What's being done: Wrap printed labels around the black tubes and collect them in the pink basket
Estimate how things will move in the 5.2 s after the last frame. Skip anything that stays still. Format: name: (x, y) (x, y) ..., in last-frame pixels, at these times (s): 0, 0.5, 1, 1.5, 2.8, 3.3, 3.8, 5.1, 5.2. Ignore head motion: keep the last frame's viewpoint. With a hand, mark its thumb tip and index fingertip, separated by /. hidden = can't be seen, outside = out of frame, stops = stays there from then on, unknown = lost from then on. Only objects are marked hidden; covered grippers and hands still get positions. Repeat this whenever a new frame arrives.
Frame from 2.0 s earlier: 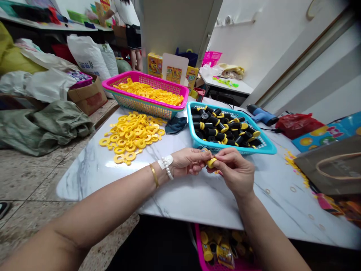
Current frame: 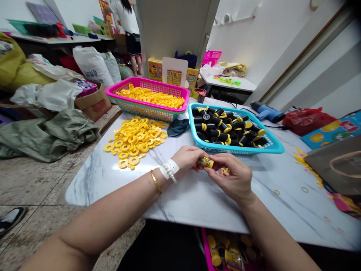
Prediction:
black tube with yellow cap: (208, 162) (213, 157) (210, 168) (203, 170) (237, 261) hidden hidden hidden hidden
printed label sleeve: (204, 161) (208, 153) (205, 160) (202, 167) (238, 253) hidden hidden hidden hidden
left hand: (212, 153)/(209, 159) (218, 153)/(212, 158) (216, 168)/(210, 169) (210, 161)/(212, 167) (221, 156)/(223, 172) (211, 159)/(208, 165) (215, 169)/(212, 176) stops
right hand: (210, 167)/(211, 159) (213, 163)/(216, 154) (209, 173)/(209, 164) (206, 170)/(207, 169) outside (243, 244)/(236, 230) (231, 170)/(229, 171) (223, 194)/(219, 187) (224, 193)/(222, 195)

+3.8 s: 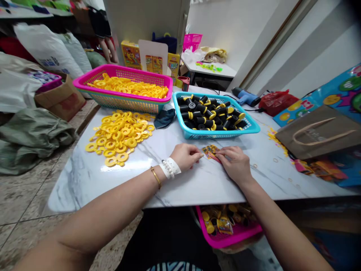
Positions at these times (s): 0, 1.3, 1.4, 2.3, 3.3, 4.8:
printed label sleeve: hidden hidden hidden (215, 163) (216, 162) (213, 150)
pile of printed labels: (211, 152) (215, 158) (215, 158) (216, 155) (215, 158) (215, 158)
left hand: (203, 155)/(201, 162) (205, 156)/(201, 164) (206, 156)/(201, 163) (213, 184)/(205, 180) (207, 160)/(203, 161) (208, 145)/(206, 152)
right hand: (218, 154)/(216, 155) (212, 175)/(208, 170) (213, 175)/(211, 177) (219, 180)/(216, 166) (215, 177)/(213, 173) (222, 145)/(216, 154)

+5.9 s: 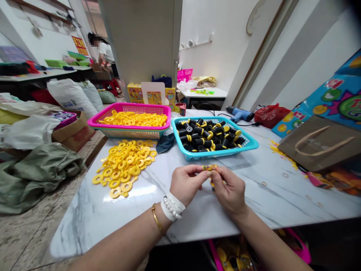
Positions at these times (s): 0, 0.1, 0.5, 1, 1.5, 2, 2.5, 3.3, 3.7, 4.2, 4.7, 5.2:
black tube with yellow cap: hidden hidden hidden (201, 147) (199, 150) (199, 155) (196, 153) (196, 156) (194, 152) (192, 149) (189, 155) (190, 153)
printed label sleeve: (209, 168) (208, 168) (197, 157) (190, 152) (187, 153) (189, 155) (186, 151) (187, 156) (185, 153) (183, 150) (186, 155) (187, 152)
left hand: (212, 172)/(211, 173) (211, 169)/(209, 173) (195, 155)/(193, 158) (186, 150)/(186, 152) (182, 150)/(182, 152) (188, 148)/(187, 156) (195, 153)/(192, 150) (194, 154)/(193, 158) (194, 154)/(191, 150) (190, 149)/(190, 148) (198, 160)/(193, 149) (196, 159)/(189, 150)
right hand: (212, 174)/(210, 180) (213, 172)/(211, 182) (211, 146)/(207, 141) (205, 152)/(202, 144) (200, 154)/(198, 148) (200, 160)/(199, 154) (195, 161)/(197, 151) (201, 153)/(198, 150) (196, 158)/(196, 145) (198, 155)/(196, 146) (197, 160)/(195, 148) (196, 161)/(197, 152)

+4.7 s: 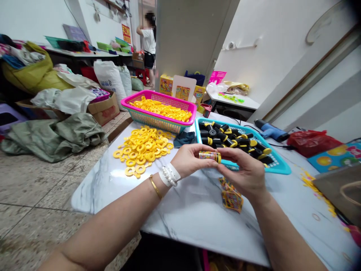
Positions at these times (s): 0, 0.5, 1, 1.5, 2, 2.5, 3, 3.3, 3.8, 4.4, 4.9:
black tube with yellow cap: (212, 157) (214, 155) (211, 155) (214, 154) (213, 157) (229, 192) (246, 231) outside hidden hidden hidden
printed label sleeve: (208, 156) (211, 153) (209, 153) (210, 153) (211, 156) (223, 183) (243, 226) (245, 268) hidden hidden hidden
printed label sleeve: hidden hidden hidden hidden hidden hidden hidden hidden (238, 201) (226, 183) (221, 183)
left hand: (223, 165)/(217, 152) (221, 163)/(213, 152) (214, 149)/(211, 153) (220, 163)/(214, 156) (215, 149)/(209, 156) (235, 180)/(226, 192) (253, 223)/(235, 221) (265, 263)/(246, 262) (229, 199)/(225, 200) (231, 191)/(226, 190) (214, 184)/(216, 182)
right hand: (217, 165)/(220, 152) (218, 165)/(222, 157) (213, 161)/(215, 154) (218, 161)/(217, 154) (216, 164)/(216, 148) (231, 195)/(233, 189) (250, 236)/(254, 229) outside (261, 249)/(257, 237) (232, 191)/(229, 189) (224, 181)/(226, 183)

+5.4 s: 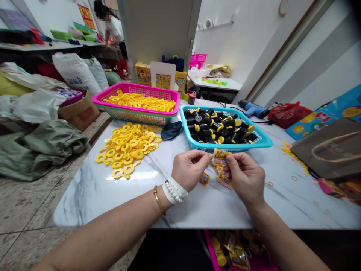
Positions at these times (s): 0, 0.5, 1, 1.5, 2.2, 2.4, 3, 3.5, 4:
black tube with yellow cap: hidden hidden hidden hidden (210, 139) (210, 140) (209, 143) (201, 145) (204, 143)
printed label sleeve: (221, 158) (219, 158) (208, 151) (198, 141) stops
left hand: (212, 156)/(212, 161) (216, 158)/(214, 161) (211, 150)/(207, 155) (195, 141)/(196, 142) (194, 137)/(191, 142) (196, 134)/(193, 145) (210, 150)/(204, 141) (201, 138)/(201, 144) (208, 148)/(205, 139)
right hand: (226, 156)/(226, 161) (222, 161)/(222, 165) (218, 133)/(216, 138) (205, 136)/(209, 130) (210, 142)/(212, 136) (209, 145)/(216, 139) (210, 154)/(214, 140) (201, 151)/(200, 142) (207, 151)/(208, 142)

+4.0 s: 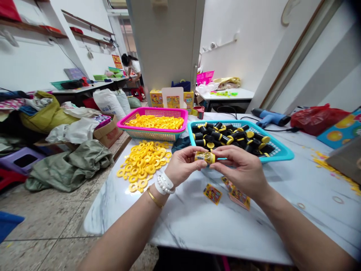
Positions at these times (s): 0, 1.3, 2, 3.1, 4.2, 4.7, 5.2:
black tube with yellow cap: (208, 158) (230, 205) hidden hidden hidden hidden hidden
printed label sleeve: (204, 157) (226, 194) hidden hidden hidden hidden hidden
printed label sleeve: (213, 193) hidden (217, 193) (217, 181) (222, 164) (212, 162) (201, 152)
left hand: (211, 163)/(209, 154) (237, 187)/(239, 211) (213, 190)/(214, 191) (211, 172)/(208, 181) (204, 155)/(203, 159) (212, 165)/(212, 163) (203, 157)/(204, 160)
right hand: (212, 165)/(213, 157) (235, 210)/(235, 204) (265, 268)/(255, 259) (213, 175)/(221, 183) (226, 161)/(224, 168) (217, 163)/(214, 167) (207, 148)/(211, 160)

